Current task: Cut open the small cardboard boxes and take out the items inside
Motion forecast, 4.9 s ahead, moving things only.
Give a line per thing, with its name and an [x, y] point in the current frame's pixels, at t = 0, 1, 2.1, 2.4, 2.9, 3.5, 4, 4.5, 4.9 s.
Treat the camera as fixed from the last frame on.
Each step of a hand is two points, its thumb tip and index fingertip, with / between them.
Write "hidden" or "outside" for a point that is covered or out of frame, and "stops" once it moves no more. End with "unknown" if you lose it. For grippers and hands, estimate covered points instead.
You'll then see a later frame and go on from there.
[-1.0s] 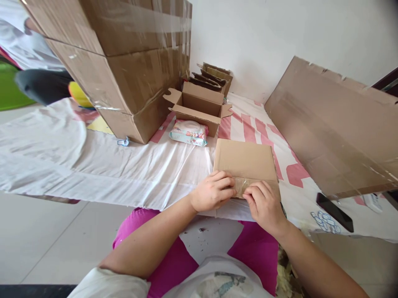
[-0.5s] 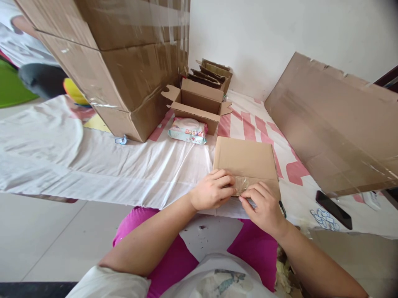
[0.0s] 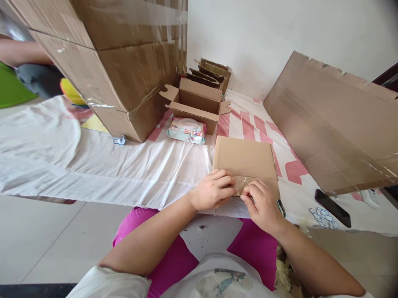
green and black utility knife: [281, 208] [282, 190] [266, 196] [261, 196] [258, 194] [256, 196] [268, 204] [283, 184] [283, 203]
left hand: [233, 192]/[236, 193] [232, 188]/[236, 191] [232, 186]/[235, 189] [232, 184]/[234, 188] stops
right hand: [244, 193]/[245, 200] [280, 192]/[282, 185] [268, 202]/[264, 187] [261, 201]/[259, 186] [256, 198]/[255, 186] [254, 200]/[252, 188] [257, 194]/[257, 184] [277, 182]/[281, 179] [279, 177]/[266, 174]

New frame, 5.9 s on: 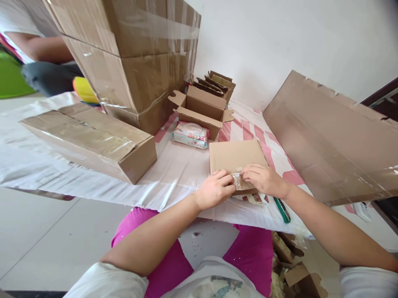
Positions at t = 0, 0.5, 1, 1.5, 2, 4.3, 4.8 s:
small cardboard box with notched flaps: [238, 164] [239, 164] [238, 165] [238, 165] [239, 165] [202, 151] [193, 151]
left hand: [234, 187]/[232, 190] [235, 186]/[231, 190] [235, 187]/[231, 190] [234, 188]/[229, 192] [235, 188]/[231, 192] [179, 134]/[176, 133] [171, 106]/[163, 100]
right hand: [247, 179]/[242, 182] [247, 182]/[243, 188] [242, 176]/[241, 181] [242, 166]/[240, 168] [252, 167]/[247, 169] unknown

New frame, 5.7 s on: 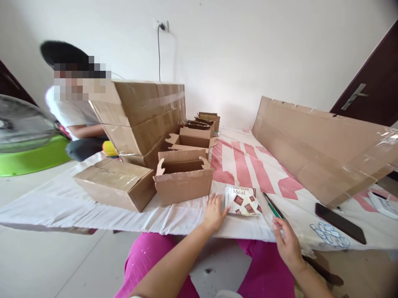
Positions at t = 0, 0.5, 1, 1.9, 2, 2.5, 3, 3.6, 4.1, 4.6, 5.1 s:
small cardboard box with notched flaps: [183, 178] [183, 178] [183, 178] [183, 178] [183, 178] [183, 178] [187, 168] [187, 159] [186, 149] stops
Super Meal packet: [243, 200] [246, 199] [242, 172] [227, 211] [209, 209] [178, 205] [179, 198] [181, 186] [179, 172] stops
open empty cardboard box: [192, 141] [192, 141] [192, 141] [192, 141] [192, 141] [192, 141] [192, 141] [198, 137] [199, 131] stops
left hand: [227, 205]/[223, 197] [229, 209]/[229, 204] [232, 176]/[226, 175] [212, 215]/[201, 211] [195, 217]/[184, 215] [178, 221]/[170, 213] [184, 213]/[183, 199] [188, 198]/[186, 188] [186, 181]/[182, 172] [190, 195]/[181, 182] [97, 171]/[71, 169]
right hand: [273, 225]/[272, 219] [253, 207]/[250, 203] [244, 175]/[242, 174] [246, 178]/[234, 181] [242, 178]/[233, 181] [239, 180]/[234, 182] [238, 181]/[234, 183] [238, 181]/[234, 183] [239, 182]/[235, 182] [239, 184]/[235, 183] [234, 188]/[233, 187]

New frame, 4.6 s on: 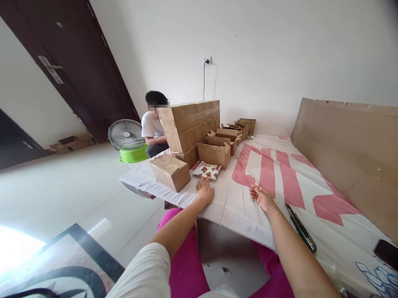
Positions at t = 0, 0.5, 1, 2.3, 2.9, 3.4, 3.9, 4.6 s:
green and black utility knife: [302, 229] [302, 229] [302, 229] [302, 229] [302, 229] [305, 232] [310, 218] [252, 187]
long taped cardboard box: [170, 171] [172, 172] [201, 193] [263, 207] [261, 205] [256, 202] stops
left hand: [212, 189]/[207, 178] [159, 158]/[149, 156] [188, 197]/[182, 186] [238, 210]/[228, 202] [235, 206]/[231, 184] [235, 207]/[232, 190] [232, 202]/[232, 196] [233, 201]/[232, 196]
right hand: [255, 187]/[253, 187] [251, 191]/[251, 190] [242, 203]/[240, 195] unknown

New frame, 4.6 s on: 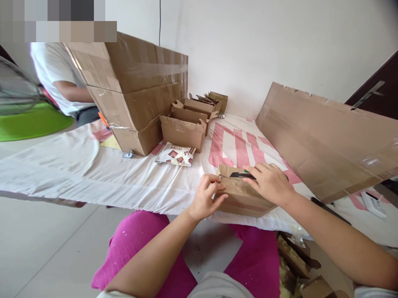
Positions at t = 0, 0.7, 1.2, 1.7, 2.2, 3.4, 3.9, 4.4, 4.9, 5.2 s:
green and black utility knife: [248, 175] [266, 179] [277, 183] [285, 189] [290, 192] [301, 192] [302, 197] [299, 199] [311, 202] [298, 213]
long taped cardboard box: [246, 192] [246, 192] [249, 192] [251, 194] stops
right hand: [245, 178]/[245, 168] [256, 182]/[253, 175] [268, 186]/[264, 178] [279, 191]/[275, 183] [286, 195]/[282, 186] [294, 195]/[290, 186] [295, 197]/[290, 191] [290, 200]/[283, 193] [300, 203]/[295, 199] [279, 216]/[287, 210]

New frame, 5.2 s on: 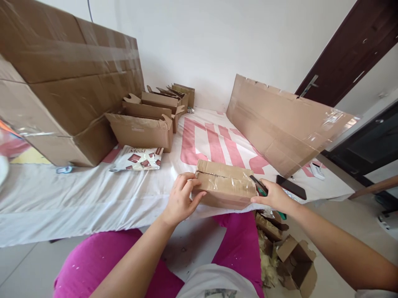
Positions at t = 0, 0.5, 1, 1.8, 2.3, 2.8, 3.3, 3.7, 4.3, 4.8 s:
green and black utility knife: [264, 192] [258, 181] [259, 184] [245, 203] [245, 204] [234, 197] [236, 192] hidden hidden hidden
long taped cardboard box: [225, 185] [222, 182] [219, 182] [223, 182] [227, 180] [199, 178] [195, 176] [211, 180] [213, 193] [214, 194]
left hand: [203, 191]/[201, 184] [203, 189]/[200, 183] [203, 191]/[198, 176] [192, 189]/[200, 186] [174, 169]/[173, 174] [162, 171]/[171, 163] [159, 170]/[159, 166] [169, 184]/[181, 191] [188, 195]/[183, 206] [193, 201]/[197, 195]
right hand: [250, 198]/[257, 192] [246, 183]/[249, 177] [248, 185]/[254, 184] [238, 185]/[239, 179] [241, 197]/[244, 188] [227, 198]/[229, 180] [228, 199]/[229, 197] [237, 195]/[238, 190] [238, 199]/[234, 185] [226, 194]/[229, 165]

